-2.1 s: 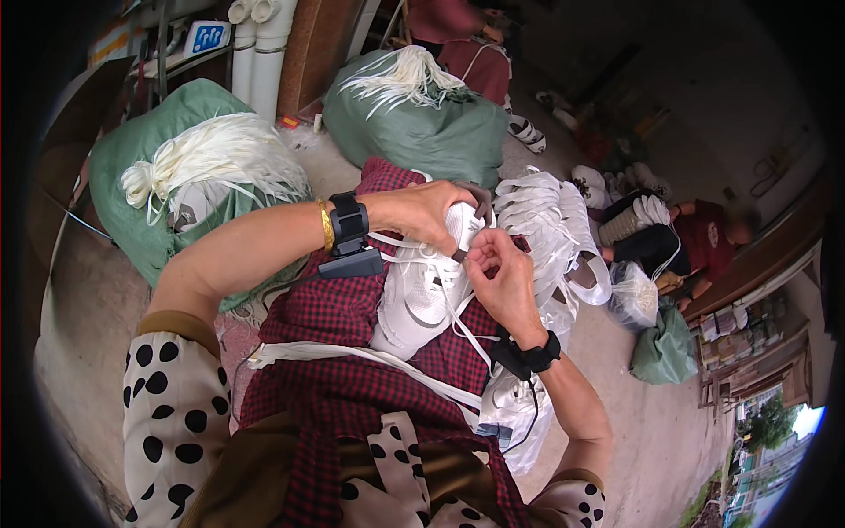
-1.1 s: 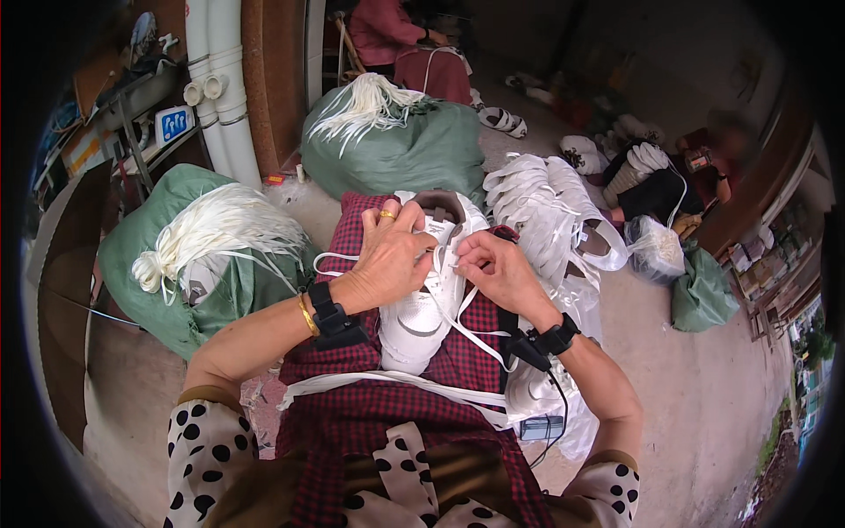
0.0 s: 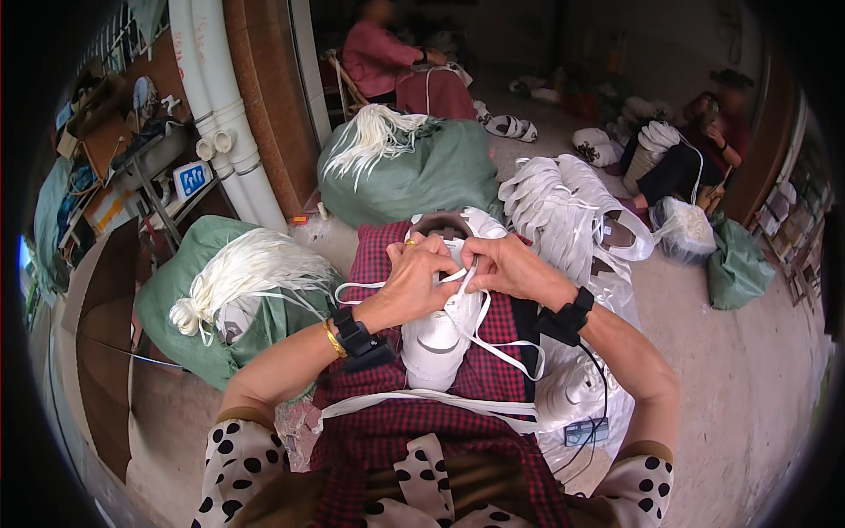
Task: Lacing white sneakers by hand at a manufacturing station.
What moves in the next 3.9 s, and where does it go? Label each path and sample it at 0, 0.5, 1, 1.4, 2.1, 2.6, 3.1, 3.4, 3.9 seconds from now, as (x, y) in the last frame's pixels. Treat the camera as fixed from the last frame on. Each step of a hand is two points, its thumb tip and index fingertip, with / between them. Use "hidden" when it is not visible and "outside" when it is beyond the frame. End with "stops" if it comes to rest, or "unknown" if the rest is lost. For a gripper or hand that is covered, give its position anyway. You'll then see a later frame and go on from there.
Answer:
flat white shoelace: (459, 284) (425, 280) (443, 289) (451, 280) (434, 283) stops
left hand: (452, 288)/(450, 278) (373, 280)/(369, 276) (430, 271)/(437, 258) (441, 271)/(442, 265) (430, 282)/(431, 274) (424, 259)/(438, 218) (428, 269)/(449, 218) (429, 269)/(444, 221) (423, 282)/(424, 267)
right hand: (468, 291)/(471, 266) (449, 284)/(444, 259) (466, 253)/(459, 260) (474, 263)/(466, 260) (464, 268)/(468, 266) (446, 275)/(447, 277) (457, 274)/(460, 269) (453, 276)/(456, 280) (448, 276)/(448, 281)

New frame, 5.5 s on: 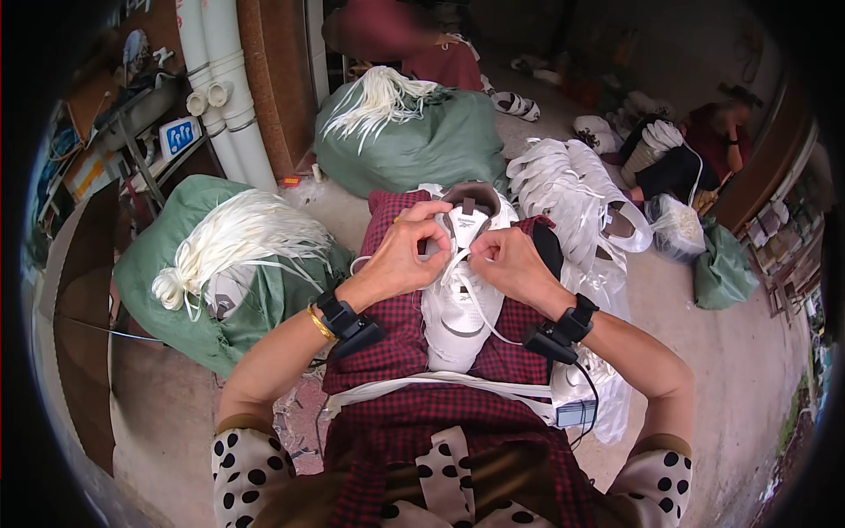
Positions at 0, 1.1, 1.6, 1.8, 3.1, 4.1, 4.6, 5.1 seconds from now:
flat white shoelace: (457, 264) (456, 261) (459, 248) (456, 250) (463, 255) stops
left hand: (442, 255)/(441, 248) (407, 245)/(406, 245) (238, 221)/(236, 217) (313, 222)/(314, 201) (403, 267)/(428, 258) (438, 255)/(435, 244) (430, 246)/(429, 230) (428, 247)/(445, 221)
right hand: (471, 260)/(480, 264) (472, 252)/(475, 260) (597, 205)/(598, 224) (594, 224)/(596, 217) (519, 261)/(491, 221) (579, 209)/(592, 233) (523, 244)/(508, 211) (496, 262)/(488, 240)

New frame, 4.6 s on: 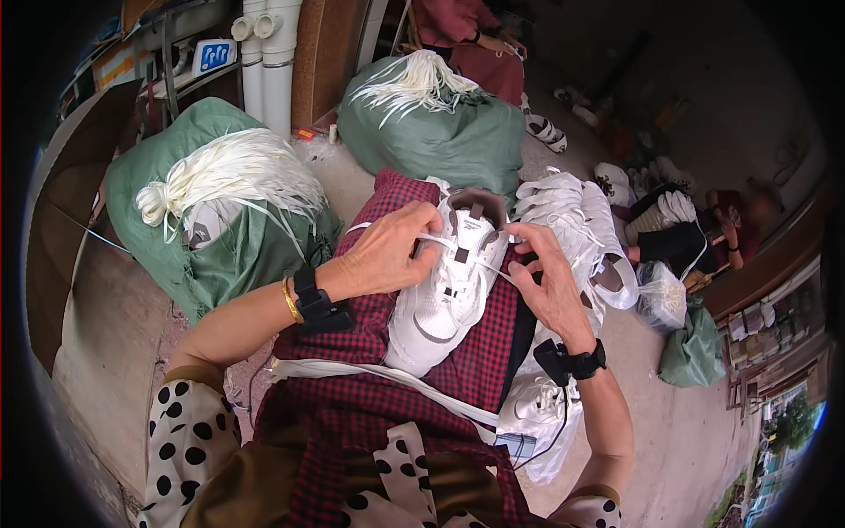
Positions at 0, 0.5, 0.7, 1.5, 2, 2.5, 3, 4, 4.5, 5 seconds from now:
left hand: (425, 239)/(430, 223) (423, 240)/(448, 219) (431, 254)/(434, 237) (438, 262)/(436, 253) (443, 250)/(427, 248) (443, 245)/(436, 246) (420, 187)/(421, 189) (419, 249)/(457, 234) (429, 250)/(470, 230) (421, 252)/(450, 225)
right hand: (518, 267)/(514, 230) (486, 277)/(485, 252) (489, 281)/(489, 263) (481, 256)/(488, 266) (497, 253)/(514, 275) (491, 251)/(492, 272) (484, 263)/(481, 263) (508, 251)/(503, 243) (451, 280)/(460, 273) (486, 273)/(490, 256)

